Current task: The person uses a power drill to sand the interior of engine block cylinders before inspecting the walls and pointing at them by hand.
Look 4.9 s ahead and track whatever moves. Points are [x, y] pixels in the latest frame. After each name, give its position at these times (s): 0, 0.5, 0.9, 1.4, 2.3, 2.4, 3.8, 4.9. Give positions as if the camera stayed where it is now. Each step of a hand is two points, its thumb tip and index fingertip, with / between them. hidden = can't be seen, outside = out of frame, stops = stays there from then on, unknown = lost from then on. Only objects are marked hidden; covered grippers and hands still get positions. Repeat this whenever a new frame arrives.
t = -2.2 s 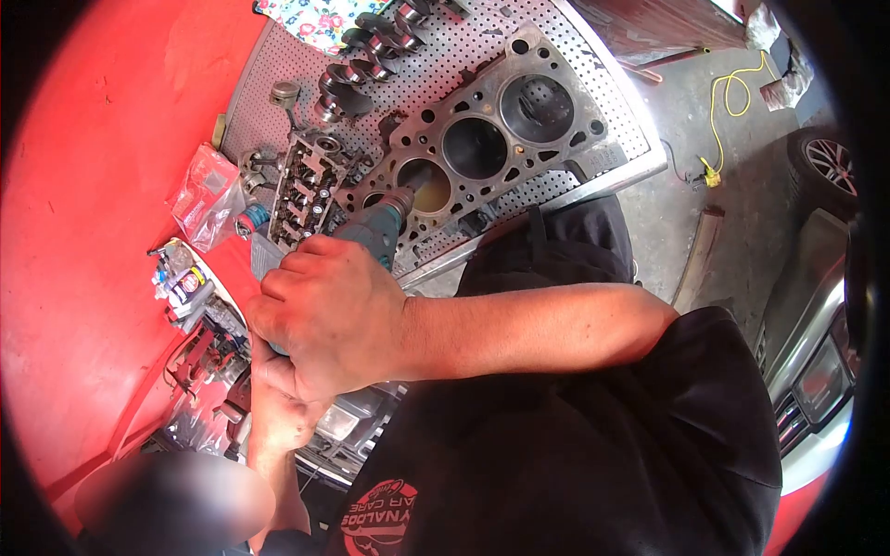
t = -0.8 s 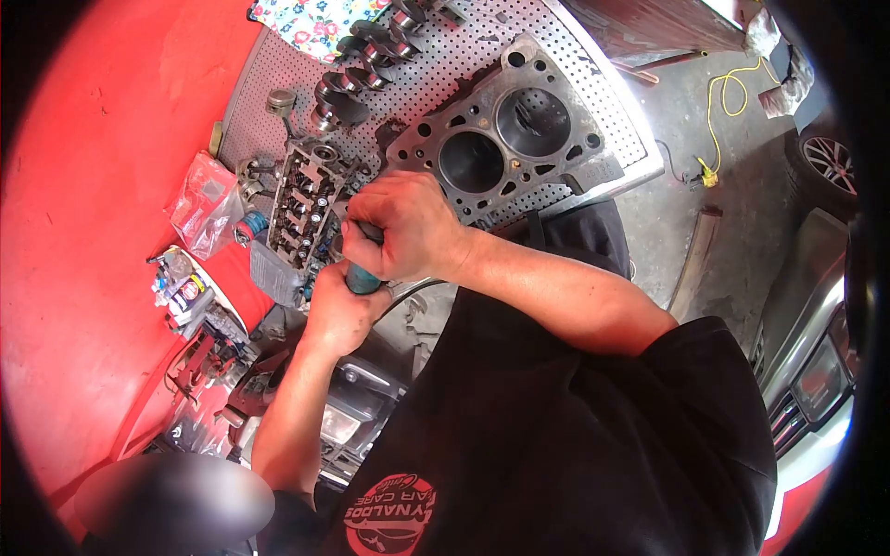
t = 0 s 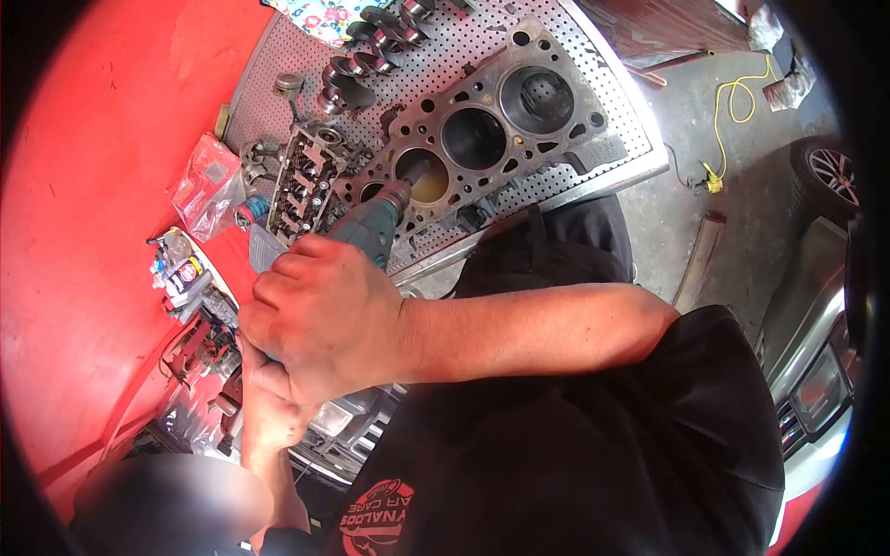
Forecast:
teal power drill with sanding attachment: [362, 236] [364, 227] [372, 214] [345, 249] [365, 211] [365, 215] [376, 208] [368, 211]
left hand: [331, 374]/[269, 302] [337, 363]/[285, 298] [340, 343]/[308, 296] [359, 299]/[354, 293] [377, 266]/[370, 262] [376, 268]/[368, 263] [341, 343]/[318, 304] [378, 265]/[373, 258]
right hand: [273, 361]/[277, 324] [281, 340]/[283, 303] [284, 314]/[295, 288] [320, 240]/[339, 233] [347, 201]/[364, 196] [345, 203]/[361, 197] [292, 297]/[306, 281] [351, 195]/[365, 192]

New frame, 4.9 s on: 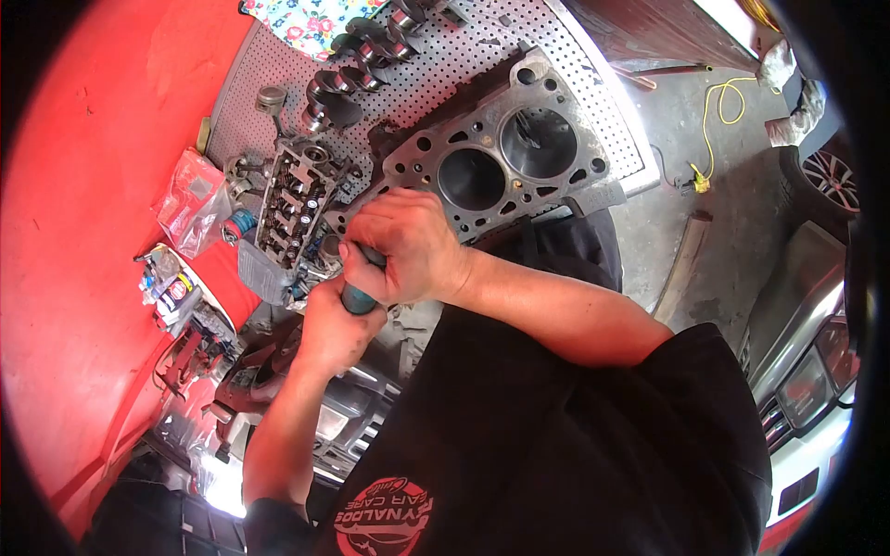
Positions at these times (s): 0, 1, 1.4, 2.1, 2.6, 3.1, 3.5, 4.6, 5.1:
teal power drill with sanding attachment: [367, 259] [358, 305] [380, 268] [362, 267] [368, 251] [380, 294] [369, 295] [363, 256] [368, 248]
left hand: [379, 308]/[373, 299] [341, 417]/[281, 364] [348, 385]/[333, 368] [374, 315]/[367, 313] [376, 309]/[368, 303] [345, 408]/[330, 396] [334, 415]/[307, 396] [375, 308]/[369, 309] [377, 310]/[372, 302]
right hand: [351, 249]/[365, 245] [289, 421]/[293, 397] [305, 368]/[320, 353] [345, 262]/[361, 256] [352, 259]/[364, 242] [300, 402]/[318, 379] [295, 416]/[309, 394] [345, 255]/[361, 246] [348, 260]/[367, 238]

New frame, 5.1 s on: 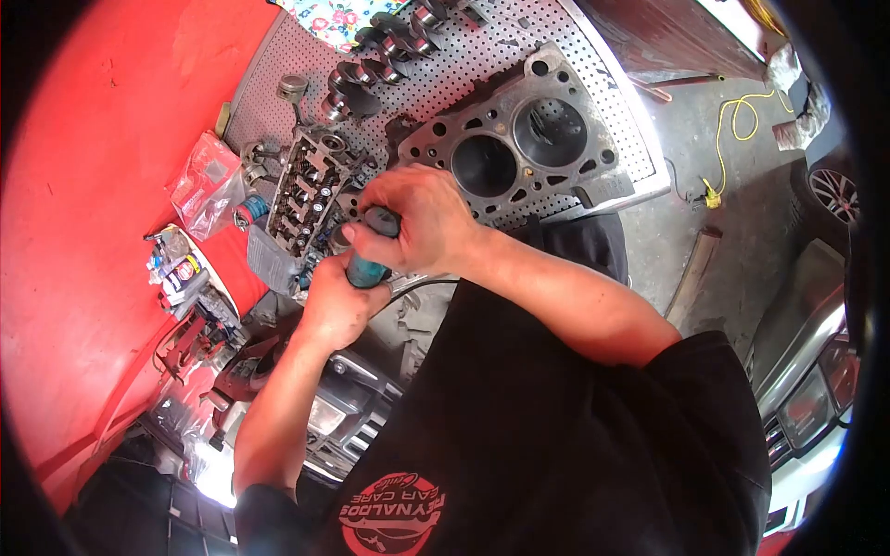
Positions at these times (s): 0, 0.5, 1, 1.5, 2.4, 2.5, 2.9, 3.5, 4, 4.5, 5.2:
teal power drill with sanding attachment: [378, 227] [388, 257] [378, 259] [349, 288] [379, 229] [380, 234] [386, 250] [382, 247] [352, 281] [381, 233] [340, 307]
left hand: [382, 291]/[378, 283] [340, 389]/[327, 365] [334, 391]/[315, 367] [361, 342]/[355, 332] [383, 287]/[376, 278] [382, 291]/[374, 282] [338, 381]/[317, 363] [340, 377]/[321, 369] [361, 328]/[351, 320] [382, 286]/[377, 277] [346, 356]/[335, 342]
right hand: [357, 234]/[378, 215] [292, 374]/[320, 334] [288, 382]/[311, 341] [325, 309]/[350, 278] [360, 233]/[376, 212] [358, 240]/[376, 219] [288, 373]/[317, 331] [295, 364]/[321, 325] [331, 292]/[349, 262] [365, 235]/[377, 212] [311, 324]/[333, 296]

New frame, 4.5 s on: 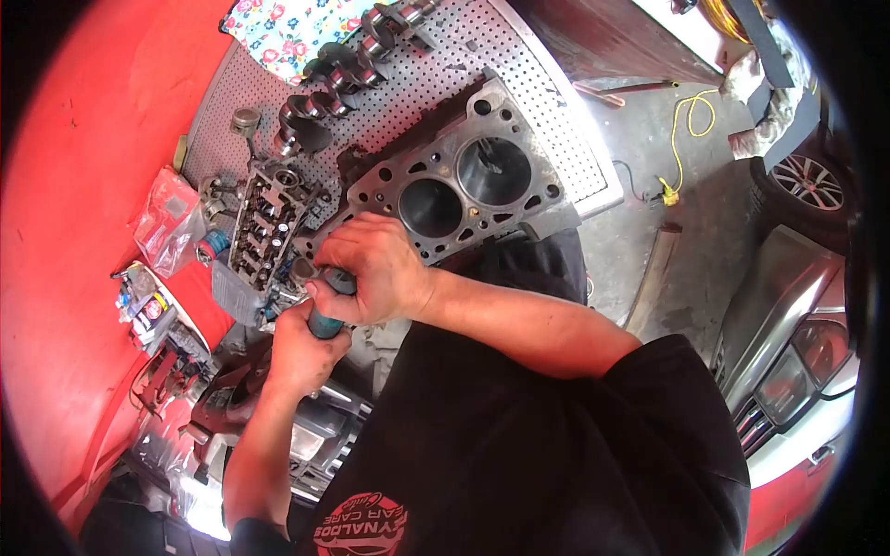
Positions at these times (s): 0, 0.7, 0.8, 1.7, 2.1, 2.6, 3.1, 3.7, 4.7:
teal power drill with sanding attachment: [337, 282] [305, 358] [334, 303] [316, 349] [337, 286] [344, 330] [319, 431] [316, 407] [325, 399]
left hand: [342, 330]/[337, 322] [316, 399]/[304, 387] [305, 425]/[293, 412] [327, 394]/[315, 378] [341, 336]/[333, 320] [359, 427]/[347, 409] [338, 462]/[341, 425] [286, 414]/[318, 386] [300, 404]/[321, 378]
right hand: [321, 289]/[330, 266] [281, 380]/[297, 353] [266, 418]/[284, 385] [296, 367]/[298, 338] [318, 293]/[322, 275] [319, 435]/[319, 412] [368, 501]/[357, 485] [335, 442]/[309, 439] [375, 221]/[365, 190]

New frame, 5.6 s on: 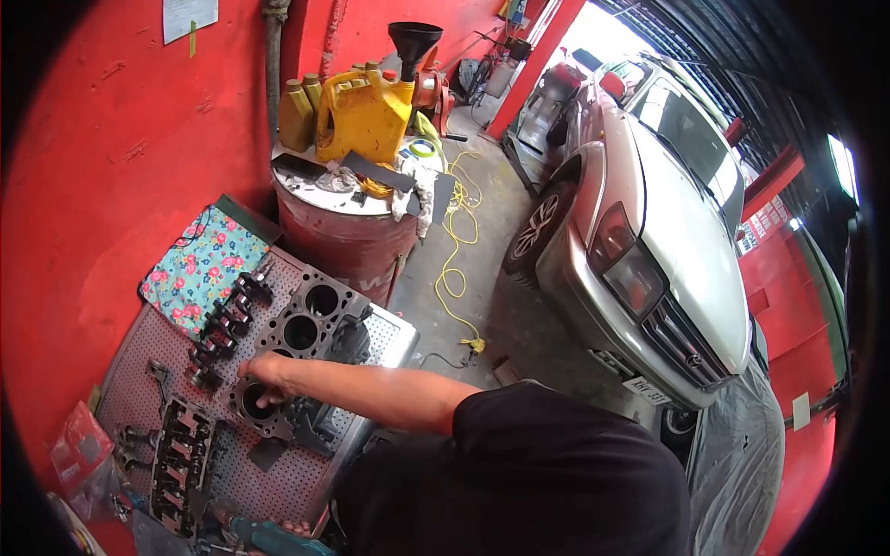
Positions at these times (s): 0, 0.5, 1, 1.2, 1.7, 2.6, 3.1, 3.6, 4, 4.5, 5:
teal power drill with sanding attachment: [271, 538] [269, 530] [266, 521] [266, 517] [264, 532] [264, 522] stops

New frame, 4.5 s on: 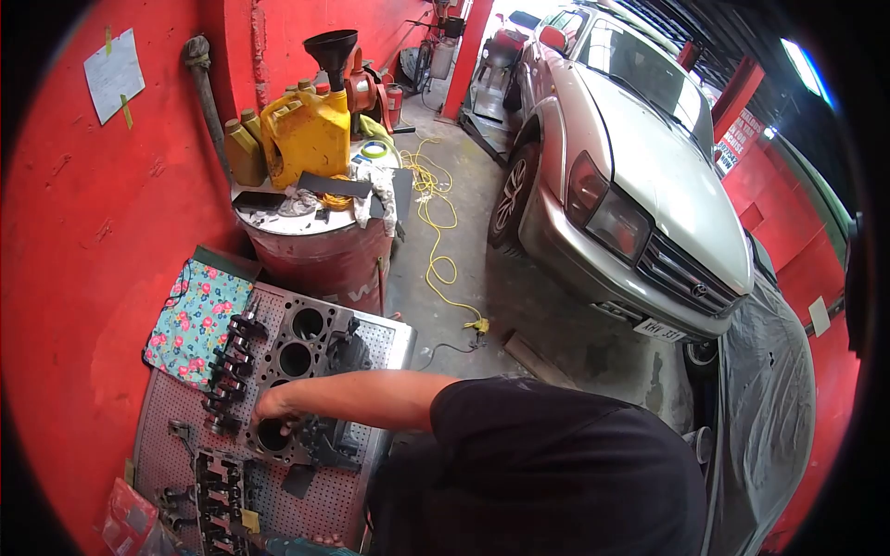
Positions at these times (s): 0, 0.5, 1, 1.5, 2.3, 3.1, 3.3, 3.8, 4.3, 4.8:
teal power drill with sanding attachment: [299, 548] [301, 547] [301, 547] [304, 547] [302, 545] [309, 551] [312, 552] [309, 551] outside [445, 513]
left hand: outside/[300, 537] outside/[301, 538] outside/[300, 537] outside/[298, 537] outside/[298, 536] outside/[294, 534] outside/[295, 532] outside/[297, 534] outside/[333, 555] [447, 543]/[420, 517]
right hand: [254, 425]/[260, 425] [240, 398]/[249, 404] [240, 394]/[245, 404] [249, 392]/[256, 400] [254, 394]/[259, 401] [252, 400]/[260, 398] [257, 394]/[256, 399] [266, 412]/[267, 386] [275, 388]/[256, 379] [273, 384]/[255, 380]

